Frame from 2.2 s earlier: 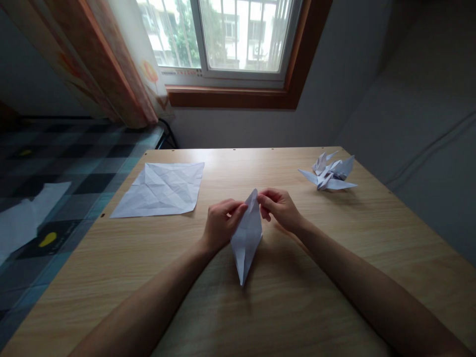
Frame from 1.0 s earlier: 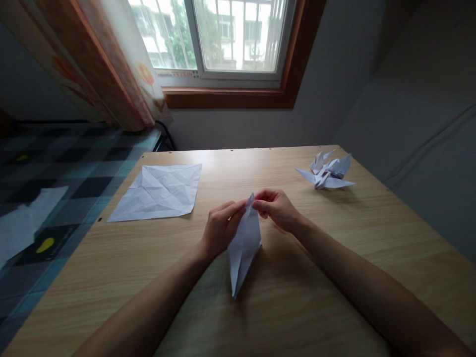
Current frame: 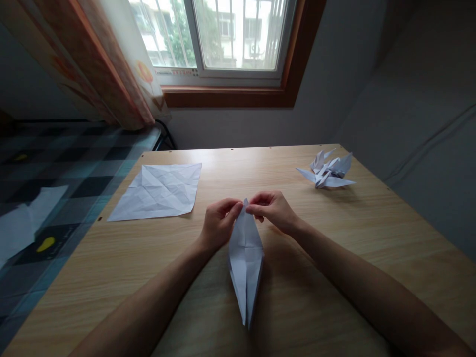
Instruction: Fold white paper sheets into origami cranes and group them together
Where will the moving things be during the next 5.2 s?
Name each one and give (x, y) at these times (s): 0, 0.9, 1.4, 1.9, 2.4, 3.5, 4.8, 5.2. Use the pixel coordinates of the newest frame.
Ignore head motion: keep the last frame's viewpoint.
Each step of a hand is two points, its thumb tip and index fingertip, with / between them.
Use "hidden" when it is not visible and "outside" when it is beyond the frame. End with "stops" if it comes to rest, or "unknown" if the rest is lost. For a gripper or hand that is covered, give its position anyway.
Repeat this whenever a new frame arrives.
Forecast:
partly folded white paper crane: (246, 254) (232, 261) (247, 249) (247, 233) (252, 221) (252, 225) (254, 224) (257, 227)
left hand: (243, 205)/(245, 209) (243, 206)/(242, 213) (243, 209)/(246, 212) (236, 203)/(238, 204) (242, 215)/(248, 213) (248, 229)/(247, 228) (252, 233)/(244, 236) (248, 231)/(256, 214)
right hand: (245, 208)/(250, 210) (245, 211)/(248, 210) (248, 204)/(253, 203) (250, 220)/(251, 214) (259, 207)/(255, 211) (256, 233)/(258, 226) (266, 232)/(257, 225) (274, 236)/(257, 223)

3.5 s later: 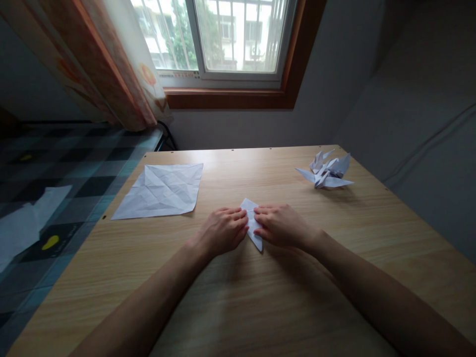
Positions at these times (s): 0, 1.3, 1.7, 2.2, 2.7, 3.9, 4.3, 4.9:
left hand: (248, 228)/(248, 227) (252, 232)/(244, 234) (248, 230)/(256, 214) (241, 225)/(249, 209) (240, 220)/(246, 216) (242, 220)/(241, 225) (240, 218)/(237, 218) (243, 221)/(239, 209)
right hand: (256, 232)/(258, 225) (266, 230)/(257, 224) (273, 234)/(257, 222) (274, 239)/(260, 229) (266, 252)/(255, 241) (264, 215)/(263, 221) (261, 213)/(267, 214) (259, 219)/(263, 216)

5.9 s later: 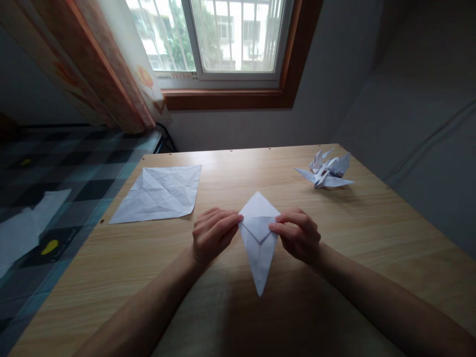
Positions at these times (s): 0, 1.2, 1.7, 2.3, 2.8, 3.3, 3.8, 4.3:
partly folded white paper crane: (259, 235) (254, 224) stops
left hand: (239, 223)/(243, 222) (248, 230)/(241, 211) (240, 216)/(241, 216) (246, 229)/(243, 227) (251, 234)/(251, 222) (246, 234)/(248, 216) (249, 235)/(252, 234) (249, 225)/(247, 226)
right hand: (277, 228)/(267, 231) (262, 218)/(263, 207) (266, 216)/(263, 213) (267, 222)/(261, 220) (258, 233)/(263, 223) (255, 245)/(262, 238) (258, 234)/(259, 231) (260, 223)/(266, 226)

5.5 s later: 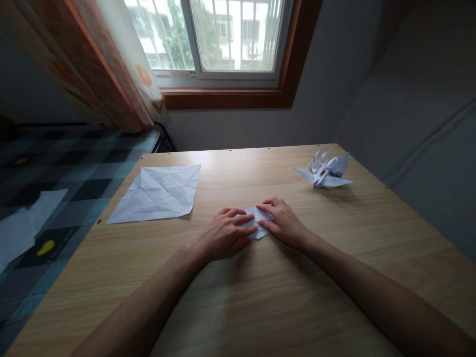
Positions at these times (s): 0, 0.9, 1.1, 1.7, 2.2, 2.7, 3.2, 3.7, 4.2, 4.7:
partly folded white paper crane: (257, 221) (257, 224) (257, 223) (255, 223) (255, 225) (254, 223) (254, 221) (253, 234) (253, 231) (254, 221)
left hand: (249, 241)/(259, 231) (251, 241)/(257, 230) (250, 242)/(258, 230) (251, 235)/(255, 229) (252, 243)/(255, 228) (250, 237)/(255, 227) (248, 224)/(251, 223) (247, 217)/(238, 230) (245, 220)/(246, 215) (256, 235)/(252, 236)
right hand: (260, 222)/(255, 209) (259, 218)/(254, 220) (262, 220)/(256, 222) (264, 229)/(253, 228) (267, 234)/(258, 238) (266, 231)/(258, 233) (261, 223)/(260, 226) (256, 225)/(268, 230) (258, 220)/(266, 216) (259, 233)/(261, 233)

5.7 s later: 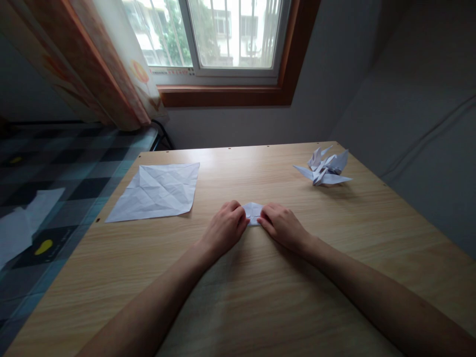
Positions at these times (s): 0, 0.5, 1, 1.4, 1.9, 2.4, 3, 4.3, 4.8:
left hand: (247, 219)/(245, 222) (246, 219)/(247, 222) (247, 220)/(245, 225) (247, 220)/(246, 219) (243, 223)/(256, 223) (237, 220)/(244, 223) (254, 241)/(256, 224) stops
right hand: (259, 219)/(262, 221) (261, 220)/(263, 222) (259, 218)/(262, 221) (259, 218)/(264, 221) (266, 219)/(271, 222) (269, 219)/(274, 223) (270, 219)/(274, 219) (253, 206)/(251, 207) (257, 210)/(256, 206)

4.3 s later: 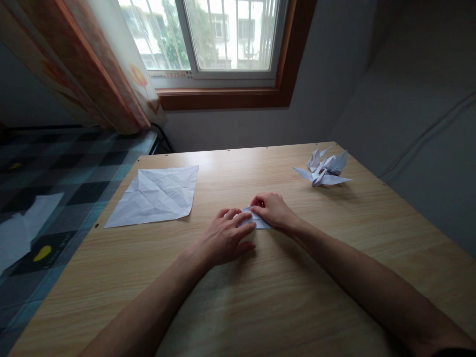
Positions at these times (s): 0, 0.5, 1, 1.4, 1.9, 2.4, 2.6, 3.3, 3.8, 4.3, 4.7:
partly folded white paper crane: (255, 219) (256, 218) (256, 221) (257, 221) (260, 220) (257, 220) (256, 219) (254, 208) (253, 217) (257, 219) (251, 212)
left hand: (253, 245)/(256, 227) (252, 244)/(255, 227) (251, 243)/(255, 226) (251, 243)/(255, 226) (251, 239)/(255, 226) (250, 228)/(253, 225) (251, 225)/(253, 223) (255, 211)/(253, 211) (256, 214)/(251, 219) (258, 215)/(251, 225) (250, 210)/(245, 218)
right hand: (253, 209)/(251, 210) (257, 212)/(255, 208) (260, 214)/(259, 219) (263, 218)/(261, 222) (278, 215)/(269, 215) (266, 230)/(261, 222) (270, 221)/(263, 219) (257, 211)/(258, 214) (253, 215)/(255, 218) stops

